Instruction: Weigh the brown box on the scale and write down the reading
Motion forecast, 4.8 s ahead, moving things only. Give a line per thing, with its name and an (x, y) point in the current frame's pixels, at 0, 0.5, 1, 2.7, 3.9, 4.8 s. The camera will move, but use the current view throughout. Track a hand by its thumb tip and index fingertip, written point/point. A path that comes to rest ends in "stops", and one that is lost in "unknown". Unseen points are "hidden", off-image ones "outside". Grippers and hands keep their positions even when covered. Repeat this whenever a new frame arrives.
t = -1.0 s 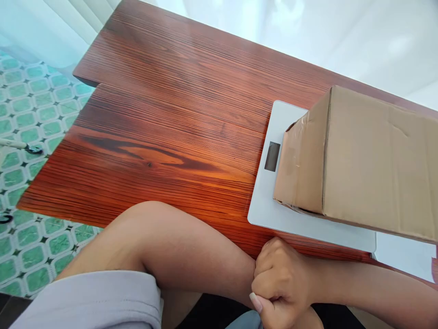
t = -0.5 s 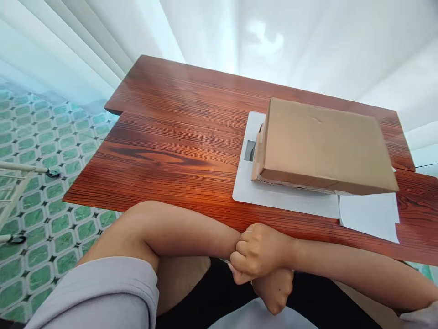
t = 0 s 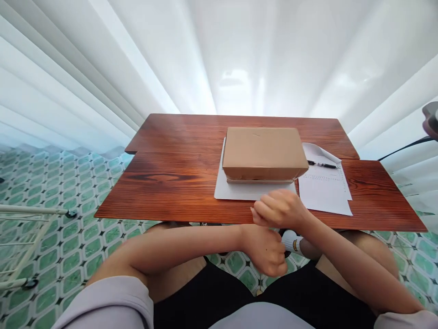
brown cardboard box: (264, 154) (264, 154) (263, 154) (212, 145) (175, 153) (174, 156)
left hand: (282, 259)/(272, 252) (250, 180)/(255, 183) (224, 153)/(225, 141) (168, 152)/(169, 137) unknown
right hand: (255, 205)/(267, 215) (331, 150)/(326, 155) (307, 153)/(297, 144) (247, 147)/(242, 134) (204, 149)/(197, 140) (205, 153)/(201, 141)

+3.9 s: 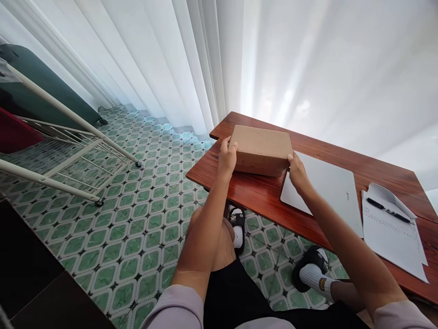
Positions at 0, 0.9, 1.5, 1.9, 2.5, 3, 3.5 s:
right hand: (290, 155)/(283, 145) (289, 158)/(284, 147) (287, 158)/(285, 149) (333, 165)/(326, 162) outside/(422, 201) (424, 214)/(411, 214) (400, 218)/(397, 210)

